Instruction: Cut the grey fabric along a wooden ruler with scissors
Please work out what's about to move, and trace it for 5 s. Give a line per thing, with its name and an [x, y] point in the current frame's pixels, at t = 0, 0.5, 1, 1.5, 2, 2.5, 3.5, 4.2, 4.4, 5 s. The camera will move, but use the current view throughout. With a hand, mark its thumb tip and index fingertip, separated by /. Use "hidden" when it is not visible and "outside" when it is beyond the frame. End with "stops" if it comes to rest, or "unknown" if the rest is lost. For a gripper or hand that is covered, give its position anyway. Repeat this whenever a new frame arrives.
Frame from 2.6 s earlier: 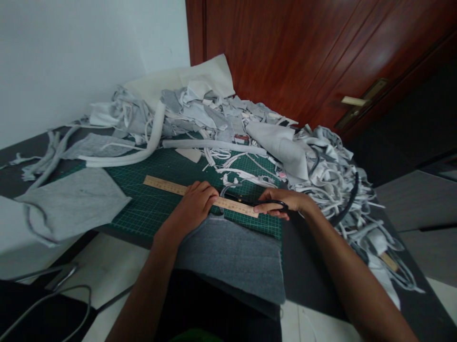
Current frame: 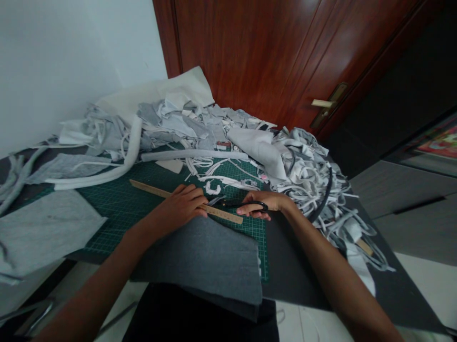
wooden ruler: [186, 200] [187, 174] [184, 180] [186, 180] [189, 177] [178, 174] [158, 175] stops
black scissors: [236, 204] [239, 204] [240, 205] [240, 205] [240, 204] [240, 205] [245, 195] [244, 194] [243, 194] [239, 195]
dark grey fabric piece: [200, 258] [183, 229] [185, 230] stops
left hand: [207, 209]/[205, 209] [211, 181]/[209, 178] [212, 187]/[217, 185] [212, 188]/[218, 183] [212, 185]/[217, 177] [203, 177]/[206, 166] [204, 175]/[202, 182] [205, 175]/[205, 183] stops
right hand: [236, 217]/[249, 217] [236, 214]/[248, 216] [235, 215]/[249, 216] [235, 215]/[249, 216] [235, 214]/[248, 217] [236, 215]/[249, 217] [253, 208]/[269, 209] [258, 208]/[263, 210] [253, 208]/[262, 209] [252, 208]/[257, 211]

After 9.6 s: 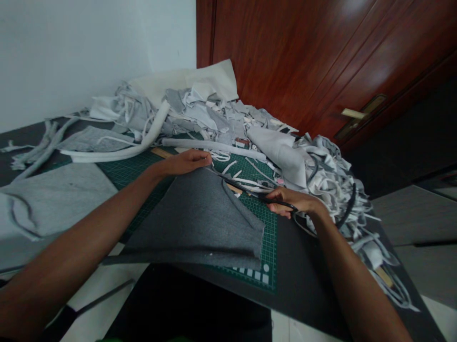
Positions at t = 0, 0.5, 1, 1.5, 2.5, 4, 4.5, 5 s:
right hand: [267, 211]/[279, 211] [263, 211]/[275, 211] [262, 210]/[275, 211] [261, 212]/[273, 211] [257, 213]/[272, 209] stops

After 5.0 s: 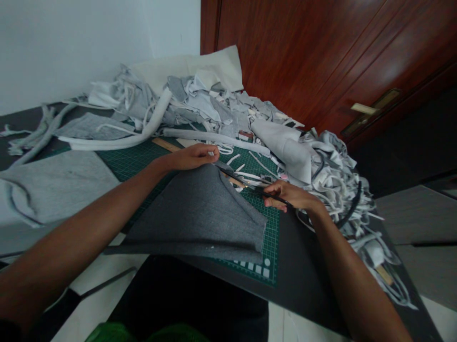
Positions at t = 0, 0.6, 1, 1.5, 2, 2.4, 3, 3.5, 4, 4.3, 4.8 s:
black scissors: [255, 189] [252, 189] [251, 189] [251, 190] [252, 189] [252, 189] [253, 188] [250, 189] [244, 186] [243, 182] [239, 184]
left hand: [219, 160]/[212, 163] [221, 160]/[212, 163] [221, 159]/[213, 163] [222, 159]/[213, 164] [221, 160]/[212, 163] [221, 160]/[212, 164] [206, 156]/[202, 157] [209, 151]/[201, 158] stops
right hand: [259, 207]/[275, 206] [258, 207]/[271, 206] [257, 208]/[269, 206] [256, 207]/[269, 206] [254, 207]/[272, 206] [254, 207]/[273, 206] [255, 206]/[272, 205] [254, 209]/[267, 207] [247, 210]/[261, 202] [245, 206]/[258, 198] [238, 208]/[253, 199]

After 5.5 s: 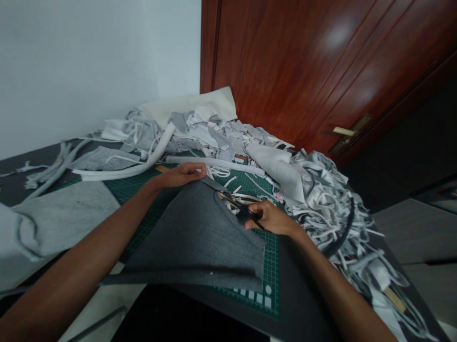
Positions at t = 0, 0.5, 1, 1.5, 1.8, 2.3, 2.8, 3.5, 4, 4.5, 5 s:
left hand: [208, 175]/[200, 180] [207, 175]/[200, 181] [209, 176]/[200, 181] [210, 176]/[198, 181] [209, 174]/[198, 180] [210, 176]/[199, 181] [212, 180]/[200, 184] stops
right hand: [240, 229]/[258, 223] [241, 232]/[259, 225] [243, 231]/[258, 228] [240, 235]/[255, 228] [240, 234]/[254, 228] [241, 234]/[258, 228] [240, 235]/[257, 229] [236, 236]/[254, 230] [236, 235]/[255, 230] [233, 235]/[251, 229] [233, 233]/[251, 231]

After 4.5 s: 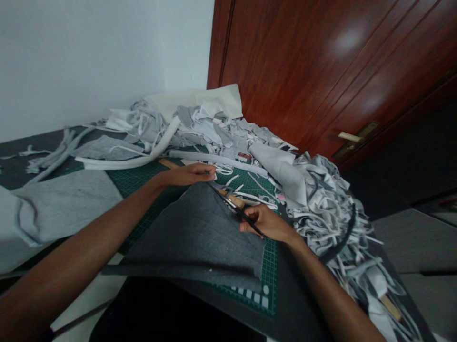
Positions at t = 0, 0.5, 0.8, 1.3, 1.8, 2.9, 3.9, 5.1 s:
black scissors: [236, 210] [235, 210] [236, 210] [235, 209] [235, 209] [230, 202] stops
left hand: [218, 180]/[205, 181] [217, 179]/[206, 181] [216, 179]/[205, 181] [216, 174]/[205, 178] [217, 172]/[206, 177] [217, 179]/[213, 184] [218, 171]/[213, 175] [216, 156]/[214, 159]
right hand: [235, 232]/[252, 228] [235, 231]/[252, 230] [234, 231]/[251, 231] [234, 231]/[253, 231] [234, 234]/[253, 230] [225, 228]/[245, 225] [227, 223]/[247, 226] [228, 222]/[245, 225]

